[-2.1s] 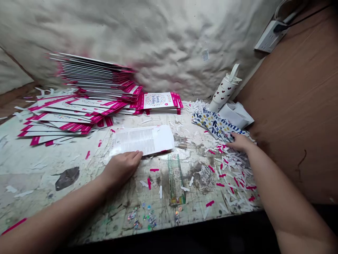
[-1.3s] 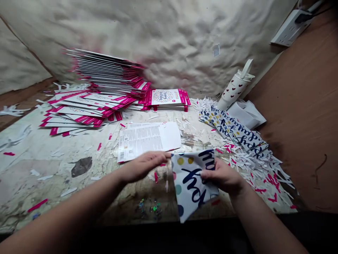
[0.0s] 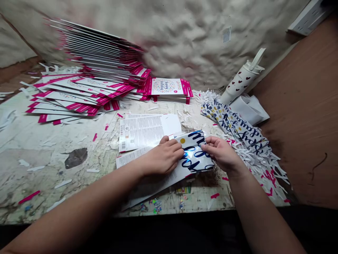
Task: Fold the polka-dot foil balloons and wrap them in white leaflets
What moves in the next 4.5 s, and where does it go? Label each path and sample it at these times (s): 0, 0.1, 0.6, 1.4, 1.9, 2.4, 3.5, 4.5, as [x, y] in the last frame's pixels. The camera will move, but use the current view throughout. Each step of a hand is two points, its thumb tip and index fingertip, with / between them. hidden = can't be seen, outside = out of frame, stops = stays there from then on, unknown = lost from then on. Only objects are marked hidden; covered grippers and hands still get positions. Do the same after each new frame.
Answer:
white leaflet sleeve with pink front: [153, 176] [157, 180] [165, 178] [186, 155] [183, 175] [184, 175] [170, 154] [167, 144]
left hand: [179, 162]/[178, 162] [181, 163]/[180, 163] [180, 155]/[180, 154] [175, 150]/[176, 149] [177, 165]/[172, 174] [175, 165]/[171, 175] [160, 184]/[167, 179] [159, 162]/[157, 162]
right hand: [196, 146]/[199, 144] [193, 147]/[197, 145] [190, 153]/[186, 150] [216, 127]/[211, 133] [180, 160]/[177, 162] [202, 151]/[195, 150] [181, 189]/[174, 181] [170, 174]/[163, 165]

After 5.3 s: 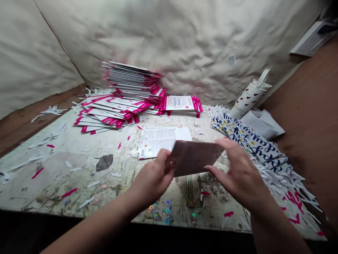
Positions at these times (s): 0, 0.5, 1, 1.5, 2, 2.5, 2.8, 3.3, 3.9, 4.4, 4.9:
white leaflet sleeve with pink front: [194, 157] [123, 33] [133, 66] stops
polka-dot foil balloon: [271, 158] [271, 158] [281, 151] [278, 151] [229, 154] [217, 154] [210, 154] [204, 157] hidden hidden hidden
white leaflet sleeve with pink front: [163, 140] [163, 140] [163, 140] [163, 140] [163, 140] [169, 167] [167, 179] [168, 182] [197, 159] [203, 187] [199, 191]
left hand: [176, 170]/[177, 155] [122, 51]/[127, 42] [164, 81]/[170, 71] [213, 172]/[220, 171] [224, 159]/[223, 161] [174, 190]/[174, 171] [189, 166]/[191, 163] [190, 169]/[190, 168] [194, 149]/[196, 131] [188, 164]/[185, 166] [189, 173]/[185, 180]
right hand: [210, 167]/[212, 152] [217, 141]/[218, 130] [255, 150]/[257, 145] [259, 151]/[257, 147] [224, 170]/[229, 150] [222, 155]/[219, 154] [213, 154]/[213, 155] [209, 154]/[209, 149] [215, 158]/[212, 148] [207, 145]/[207, 144] [196, 166]/[191, 169]

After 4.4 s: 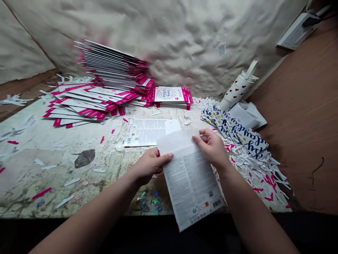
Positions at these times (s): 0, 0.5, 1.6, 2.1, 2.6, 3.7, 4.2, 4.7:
white leaflet sleeve with pink front: [190, 178] [186, 182] [169, 143] [165, 144] [160, 141] [179, 137] [134, 79] [110, 48]
polka-dot foil balloon: [255, 143] [255, 143] [255, 143] [255, 143] [255, 143] [255, 143] [255, 143] [252, 136]
left hand: [175, 156]/[173, 159] [176, 165]/[172, 172] [154, 158]/[164, 155] [157, 162]/[154, 159] [158, 161]/[161, 169] [154, 155]/[157, 126] unknown
right hand: [195, 137]/[195, 136] [183, 158]/[179, 161] [189, 158]/[180, 150] [178, 163]/[177, 158] [167, 167]/[162, 157] [202, 134]/[199, 128] [202, 141]/[199, 139] [246, 139]/[245, 140]

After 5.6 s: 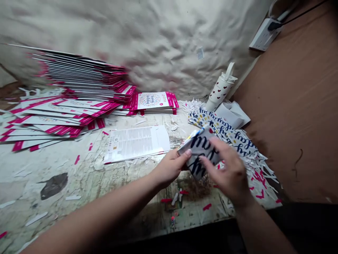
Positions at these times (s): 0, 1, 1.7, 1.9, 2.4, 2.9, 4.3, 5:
polka-dot foil balloon: [201, 151] [194, 162] [188, 164] hidden hidden hidden hidden hidden
white leaflet sleeve with pink front: [137, 143] [147, 202] [148, 201] [158, 194] [172, 183] [168, 183] [162, 181] [150, 157]
left hand: [198, 155]/[201, 159] [169, 187]/[172, 181] [171, 181]/[172, 180] [172, 174]/[175, 169] [161, 166]/[154, 143] [161, 173]/[156, 185] [160, 176]/[157, 188] [130, 174]/[142, 167]
right hand: [202, 163]/[203, 145] [196, 164]/[198, 161] [191, 159]/[192, 155] [181, 166]/[178, 168] [188, 149]/[186, 142] [166, 169]/[163, 172] [173, 162]/[172, 167] [171, 169]/[160, 161]

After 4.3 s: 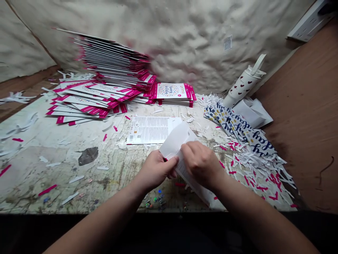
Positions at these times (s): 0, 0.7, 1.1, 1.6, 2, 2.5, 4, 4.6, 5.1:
white leaflet sleeve with pink front: [185, 162] [174, 141] [172, 144] [173, 140] [171, 140] [169, 141] [190, 132] [153, 90] [111, 42]
polka-dot foil balloon: [261, 143] [261, 143] [261, 143] [261, 143] [261, 143] [261, 143] [261, 143] [261, 143] [260, 136]
left hand: [180, 159]/[177, 169] [154, 153]/[164, 149] [163, 170]/[162, 168] [162, 160]/[161, 164] [160, 154]/[159, 153] [156, 151]/[159, 153] [144, 125]/[150, 112] unknown
right hand: [192, 149]/[191, 153] [191, 155]/[181, 145] [178, 169]/[179, 170] [177, 162]/[170, 152] [171, 167]/[167, 158] [170, 170]/[165, 164] [219, 120]/[222, 106] [215, 146]/[211, 144] [256, 133]/[257, 133]

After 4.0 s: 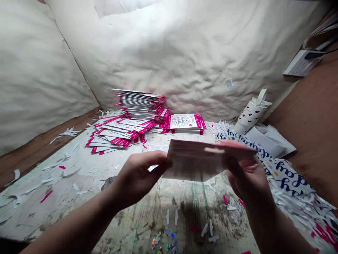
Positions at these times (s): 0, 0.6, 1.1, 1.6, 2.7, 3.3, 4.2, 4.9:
white leaflet sleeve with pink front: [203, 159] [168, 121] [139, 90] stops
polka-dot foil balloon: [290, 181] [290, 181] [286, 167] [227, 192] [214, 190] [212, 186] [208, 176] hidden
white leaflet sleeve with pink front: [157, 150] [157, 150] [157, 150] [157, 150] [172, 212] [181, 209] [209, 171] [207, 215]
right hand: [229, 159]/[230, 145] [232, 180]/[227, 177] [280, 164]/[281, 163] [235, 189]/[237, 166] [215, 186]/[214, 185] [203, 183]/[200, 174] [207, 194]/[208, 168] [204, 185]/[197, 186]

